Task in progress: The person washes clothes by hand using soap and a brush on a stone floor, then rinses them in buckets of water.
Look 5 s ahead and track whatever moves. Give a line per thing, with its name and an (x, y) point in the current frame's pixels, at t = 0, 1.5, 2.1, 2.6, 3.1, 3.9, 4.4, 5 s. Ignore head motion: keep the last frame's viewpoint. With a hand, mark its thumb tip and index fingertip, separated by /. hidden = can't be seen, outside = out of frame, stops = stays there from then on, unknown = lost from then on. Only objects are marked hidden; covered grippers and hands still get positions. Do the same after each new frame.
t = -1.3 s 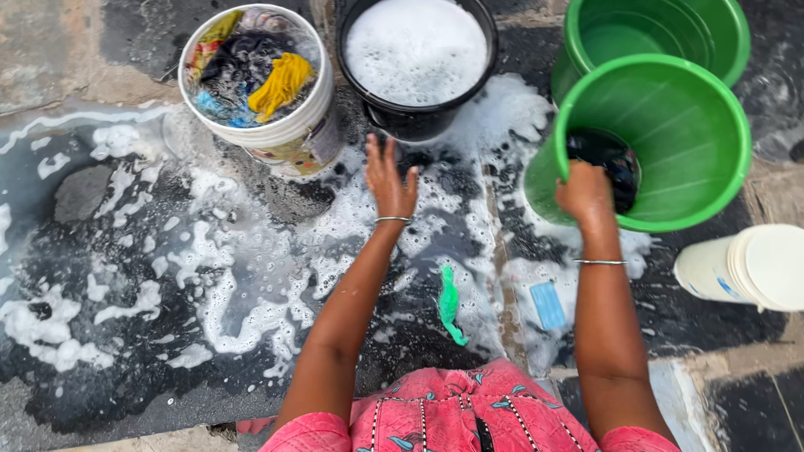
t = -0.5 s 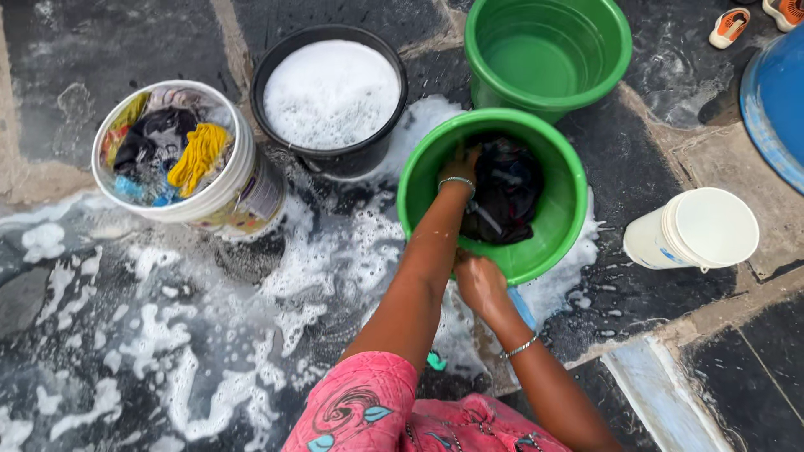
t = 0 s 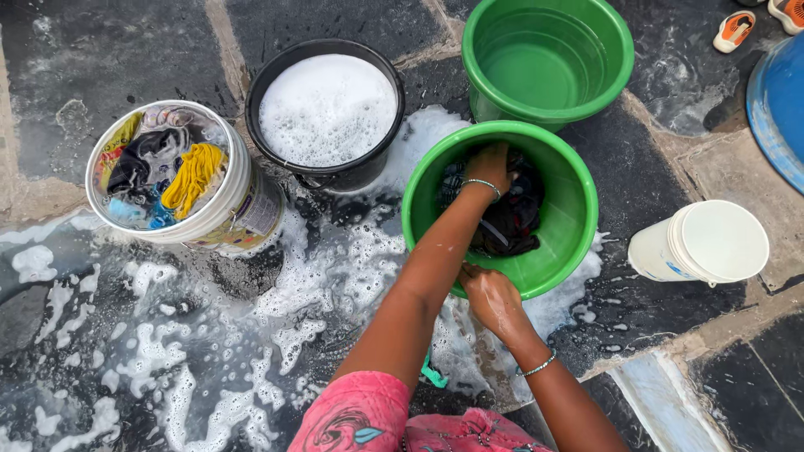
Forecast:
green plastic bucket: (500, 208) (298, 434) stops
dark green patterned shorts: hidden (224, 376) (225, 387) (222, 388) (211, 363) (251, 330) (266, 377) (261, 382)
left hand: (508, 178)/(501, 151) outside/(267, 417) (197, 410)/(193, 403) (201, 417)/(187, 413) (148, 381)/(158, 380) (184, 378)/(191, 366) (214, 417)/(221, 410) (297, 449)/(298, 423)
right hand: (476, 284)/(459, 269) (368, 309)/(369, 297) (256, 427)/(255, 407) (252, 346)/(247, 340) (279, 334)/(259, 308) (334, 339)/(344, 339) (383, 380)/(385, 370) (499, 345)/(519, 317)

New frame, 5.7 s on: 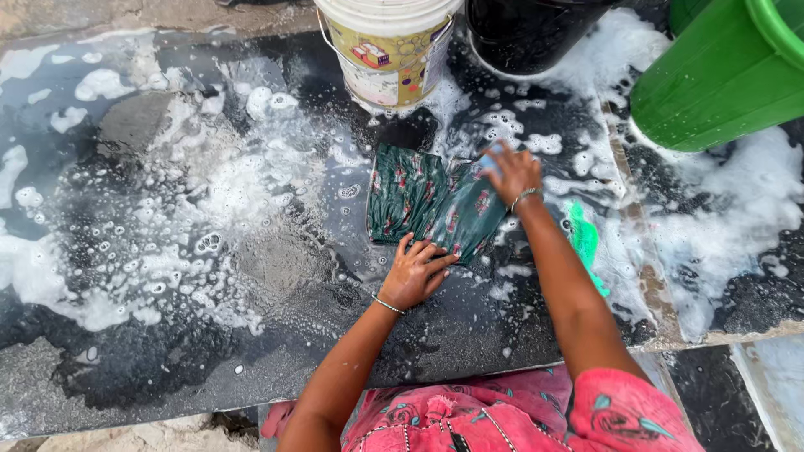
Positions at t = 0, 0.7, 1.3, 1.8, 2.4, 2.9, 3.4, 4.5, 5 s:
blue soap bar: (490, 161) (415, 187) (416, 139) (503, 172) (614, 214) stops
bright green mesh scrubber: (584, 245) (584, 245) (584, 245) (584, 245) (467, 223) (459, 175) (433, 231) (440, 180) (362, 206)
left hand: (447, 274)/(456, 259) (449, 274)/(460, 259) (447, 269)/(457, 254) (393, 216)/(391, 195) (428, 281)/(444, 266) (424, 274)/(438, 262) (420, 266)/(430, 259) (391, 232)/(387, 221) (364, 244)/(360, 236)
right hand: (473, 189)/(468, 167) (421, 196)/(414, 177) (423, 152)/(415, 125) (603, 163)/(614, 175) (474, 229)/(475, 219) (452, 190)/(446, 188) (444, 214)/(439, 209) (419, 192)/(430, 170) (376, 205)/(376, 194)

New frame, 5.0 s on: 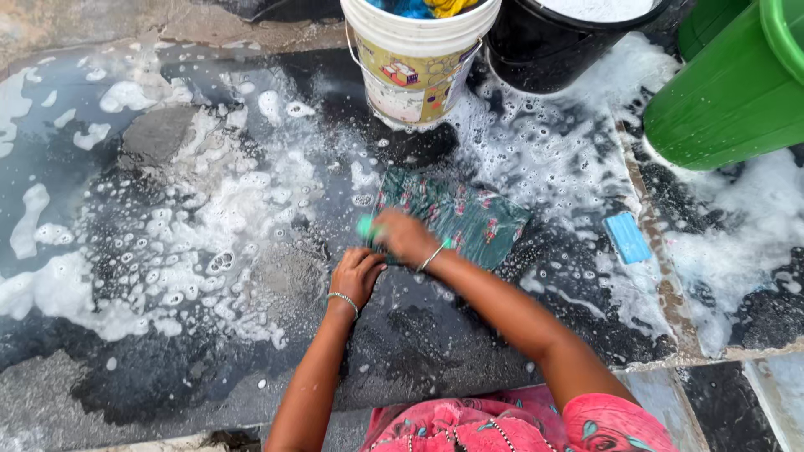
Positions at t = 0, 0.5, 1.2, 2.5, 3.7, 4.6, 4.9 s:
bright green mesh scrubber: (387, 231) (399, 203) (429, 224) stops
right hand: (392, 226)/(392, 214) (399, 194)/(395, 191) (415, 229)/(412, 220) (413, 224)/(415, 218) stops

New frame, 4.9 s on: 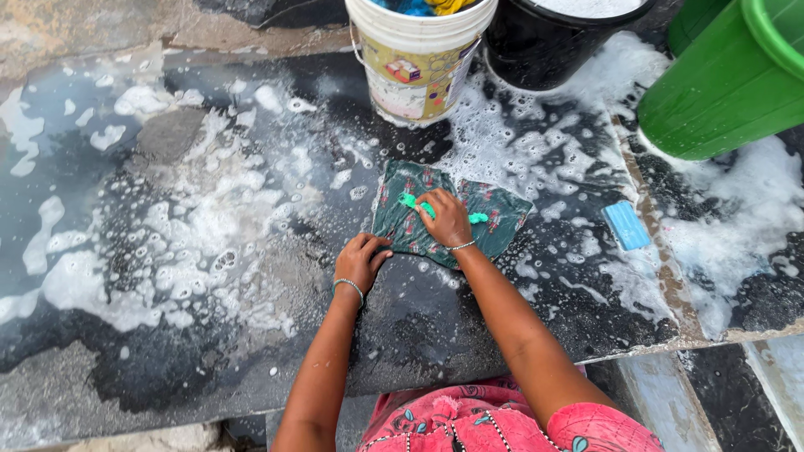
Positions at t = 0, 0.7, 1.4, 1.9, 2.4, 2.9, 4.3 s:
dark green patterned shorts: (451, 215) (360, 253) (313, 241) (302, 225) (304, 232) (306, 219) (298, 225)
bright green mesh scrubber: (432, 208) (336, 255) (351, 181) (330, 252) (335, 152) (323, 245) (294, 206)
left hand: (392, 255)/(387, 244) (305, 303)/(296, 311) (245, 253)/(230, 251) (320, 283)/(318, 276) (319, 289)/(318, 281) (322, 285)/(319, 278) (306, 306)/(310, 283)
right hand: (417, 209)/(420, 204) (325, 266)/(321, 257) (340, 180)/(337, 168) (321, 249)/(317, 247) (320, 164)/(317, 164) (314, 232)/(309, 231) (286, 213)/(282, 214)

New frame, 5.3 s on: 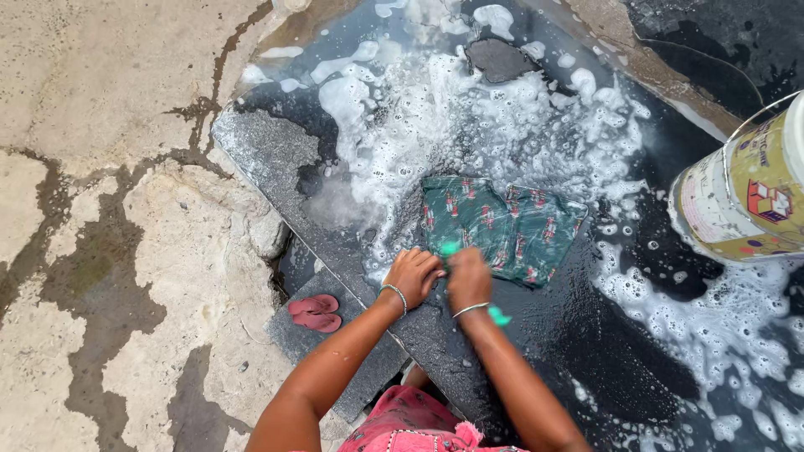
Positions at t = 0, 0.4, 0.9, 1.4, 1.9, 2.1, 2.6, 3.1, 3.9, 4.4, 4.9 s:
dark green patterned shorts: (500, 229) (498, 226) (488, 220) (495, 219) (493, 195) (480, 179) (517, 200) (506, 227) (489, 215) (490, 215) (491, 227)
bright green mesh scrubber: (465, 272) (471, 256) (478, 226) (560, 275) (478, 254) (512, 255) (613, 291) (577, 248) (621, 282) (543, 261) (530, 218)
left hand: (443, 272)/(436, 268) (436, 266)/(430, 262) (432, 257)/(424, 254) (506, 269)/(513, 249) (511, 160)/(502, 139) (495, 110)/(490, 106) (469, 200)/(468, 190) (470, 203)/(478, 178) (503, 279)/(517, 261) (492, 275)/(497, 260) (477, 290)/(488, 280)
right hand: (480, 256)/(478, 255) (479, 243)/(477, 243) (482, 206)/(484, 210) (549, 265)/(560, 260) (455, 233)/(469, 228) (496, 218)/(500, 222) (567, 256)/(562, 239) (571, 241)/(580, 233) (614, 279)/(633, 278) (549, 262)/(557, 252) (527, 210)/(521, 210)

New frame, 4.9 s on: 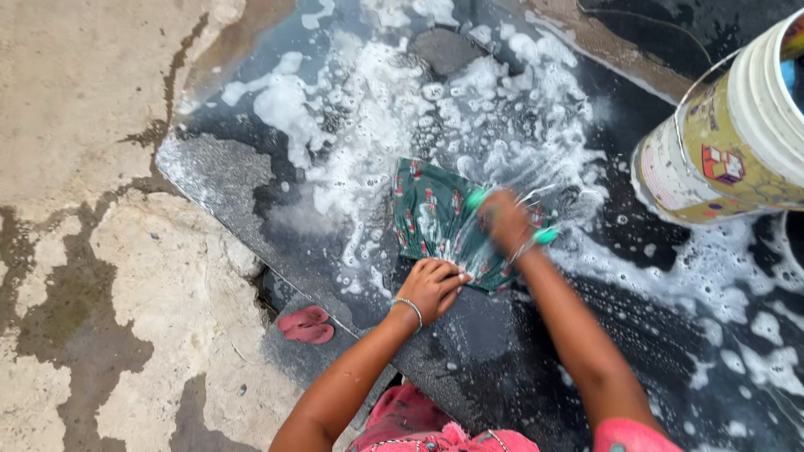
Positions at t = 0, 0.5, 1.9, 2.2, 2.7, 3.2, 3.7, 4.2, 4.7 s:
dark green patterned shorts: (460, 226) (456, 227) (471, 234) (477, 233) (472, 212) (472, 234) (472, 237) (493, 214) (466, 228)
bright green mesh scrubber: (500, 211) (521, 216) (421, 167) (426, 174) (460, 210) (556, 236) (591, 270) (607, 289) (607, 289)
left hand: (454, 292)/(464, 280) (444, 289)/(465, 278) (416, 277)/(424, 259) (417, 278)/(426, 258) (415, 274)/(424, 253) (409, 273)/(413, 253) (417, 266)/(405, 258) (520, 272)/(486, 240) (477, 264)/(472, 242)
right hand: (496, 203)/(490, 204) (500, 214)/(497, 214) (403, 194)/(400, 195) (409, 196)/(407, 195) (473, 203)/(471, 204) (515, 229)/(514, 228) (592, 257)/(594, 253) (524, 271)/(527, 260) (487, 263)/(476, 240)

